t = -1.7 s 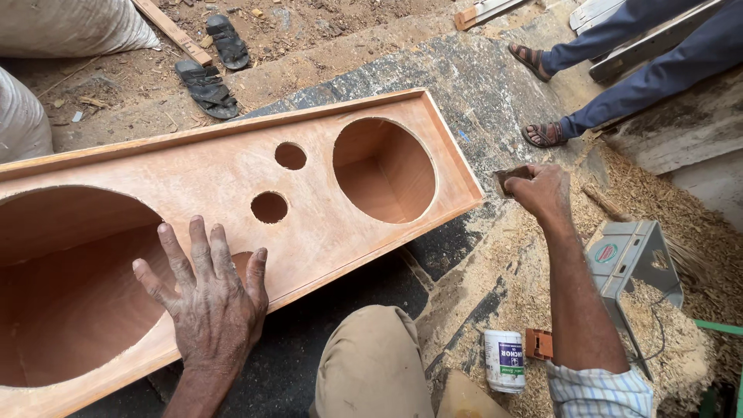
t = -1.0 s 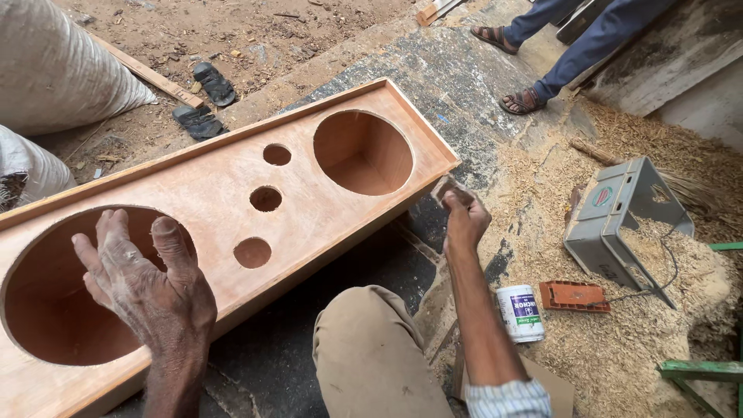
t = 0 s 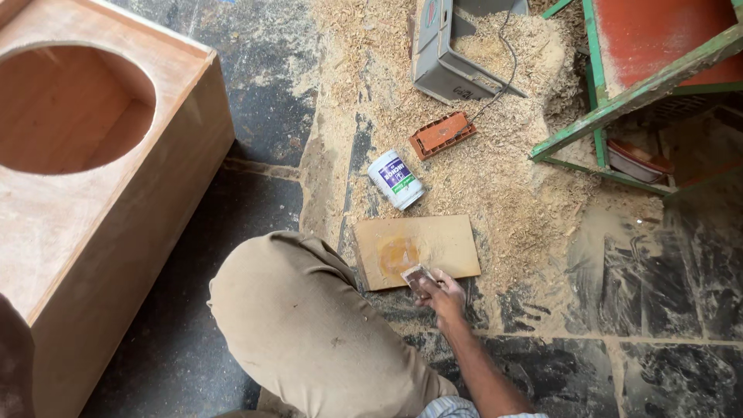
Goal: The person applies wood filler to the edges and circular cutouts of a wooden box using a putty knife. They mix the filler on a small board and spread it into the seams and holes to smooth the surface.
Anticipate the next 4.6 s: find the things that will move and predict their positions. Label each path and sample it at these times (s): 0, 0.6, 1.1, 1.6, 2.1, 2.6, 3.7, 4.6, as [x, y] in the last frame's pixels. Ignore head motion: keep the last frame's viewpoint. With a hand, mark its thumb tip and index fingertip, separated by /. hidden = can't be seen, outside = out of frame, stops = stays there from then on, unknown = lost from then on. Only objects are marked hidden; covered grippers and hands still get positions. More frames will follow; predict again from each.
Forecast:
small metal putty knife blade: [419, 280] [450, 271] [461, 273] [472, 276] [483, 279] [483, 279] [483, 279] hidden
white jar with purple and green label: [396, 180] [396, 180] [326, 169] [265, 127] [279, 122] [348, 179] [421, 205] [386, 215]
right hand: [424, 284]/[437, 273] [434, 248]/[456, 229] [333, 203]/[372, 143] [360, 193]/[329, 146] [323, 211]/[322, 182] [417, 288]/[410, 270] [435, 252]/[437, 226] [401, 255]/[394, 203]

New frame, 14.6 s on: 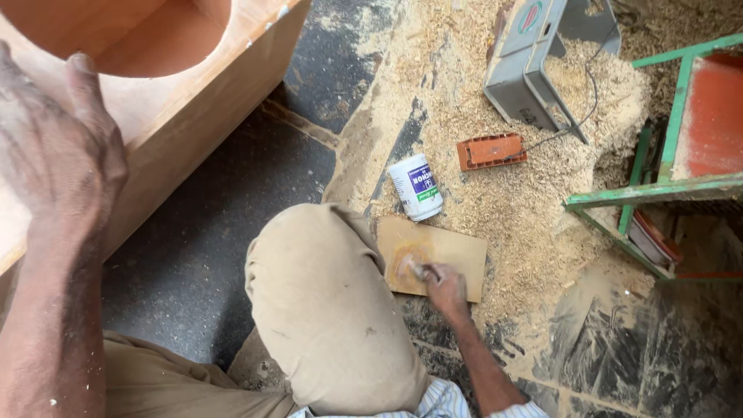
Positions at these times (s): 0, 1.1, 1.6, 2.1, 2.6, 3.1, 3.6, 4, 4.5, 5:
small metal putty knife blade: [420, 272] [109, 66] [42, 128] [34, 36] [82, 61] [105, 82] [106, 79] [98, 79] [72, 73] [93, 80]
right hand: [427, 274]/[426, 266] [184, 104]/[164, 82] [258, 108]/[118, 77] [350, 44]/outside outside outside outside outside/[335, 14] [349, 39]/[326, 14] [241, 72]/[234, 12]

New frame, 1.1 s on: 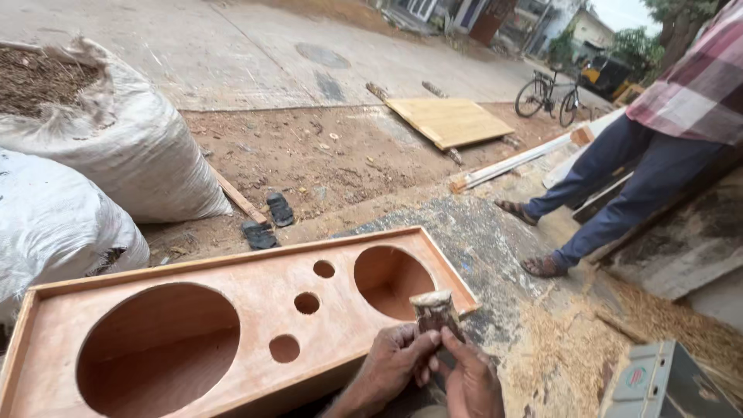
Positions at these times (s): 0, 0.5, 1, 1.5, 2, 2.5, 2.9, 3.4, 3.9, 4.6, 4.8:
small metal putty knife blade: [435, 316] [424, 331] [388, 292] [384, 302] [386, 313] [385, 312] [384, 311] [377, 306] [382, 311] [404, 308] [427, 327]
left hand: [436, 339]/[437, 356] [418, 344]/[417, 363] [392, 305]/[389, 324] [387, 316]/[385, 325] [389, 323]/[386, 332] [389, 331]/[385, 337] [387, 328]/[384, 330] [381, 323]/[378, 324] [384, 324]/[384, 334] [399, 317]/[406, 335] [420, 334]/[422, 361]
right hand: [451, 338]/[439, 326] [485, 351]/[450, 322] [512, 335]/[499, 299] [499, 302]/[478, 300] [496, 301]/[470, 293] [489, 289]/[466, 286] [509, 308]/[499, 314] [508, 331]/[493, 313] [449, 329]/[452, 301] [438, 364]/[432, 333] [456, 360]/[449, 338]

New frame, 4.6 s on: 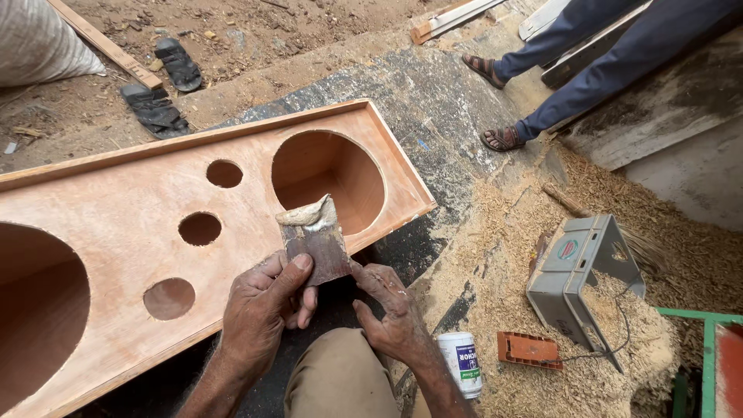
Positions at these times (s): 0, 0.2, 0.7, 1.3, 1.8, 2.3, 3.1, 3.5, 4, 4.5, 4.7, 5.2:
small metal putty knife blade: [315, 243] [348, 263] outside [466, 335] [462, 226] [438, 220] [433, 229] [384, 258] [428, 229] [421, 240] [432, 242] [419, 251]
left hand: [306, 258]/[315, 280] [335, 279]/[336, 311] [332, 287]/[307, 269] [267, 254]/[232, 235] [253, 253]/[205, 237] [251, 253]/[204, 238] [246, 250]/[200, 236] [252, 251]/[207, 238] [250, 250]/[204, 237] [251, 248]/[202, 235] [250, 251]/[204, 237] [235, 250]/[193, 236]
right hand: [359, 299]/[354, 264] [381, 302]/[376, 271] outside outside [470, 229]/[464, 227] [441, 220]/[435, 214] [432, 236]/[438, 231] [389, 266]/[392, 260] [426, 232]/[431, 227] [421, 246]/[426, 242] [432, 249]/[435, 247] [415, 254]/[413, 253]

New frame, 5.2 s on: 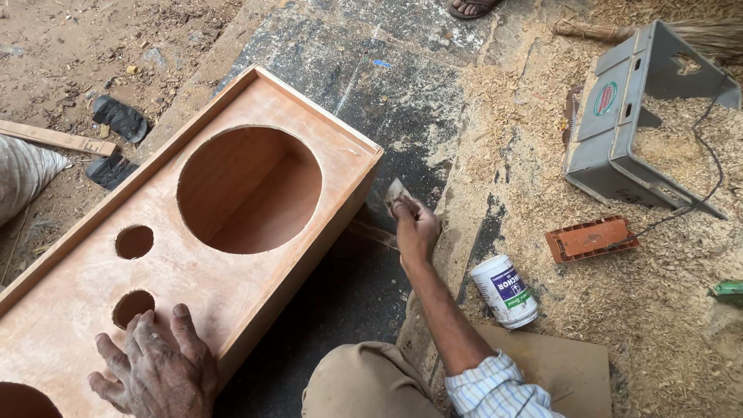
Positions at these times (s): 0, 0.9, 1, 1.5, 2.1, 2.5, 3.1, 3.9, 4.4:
small metal putty knife blade: [399, 197] [377, 206] [394, 179] [401, 165] [390, 167] [395, 160] [399, 163] [401, 187] [380, 195]
right hand: [396, 204]/[396, 201] [379, 197]/[378, 191] [392, 191]/[392, 186] [404, 165]/[403, 162] [387, 184]/[391, 175] [389, 176]/[393, 171] [394, 174]/[399, 162] [410, 200]/[408, 190] [384, 194]/[382, 190]

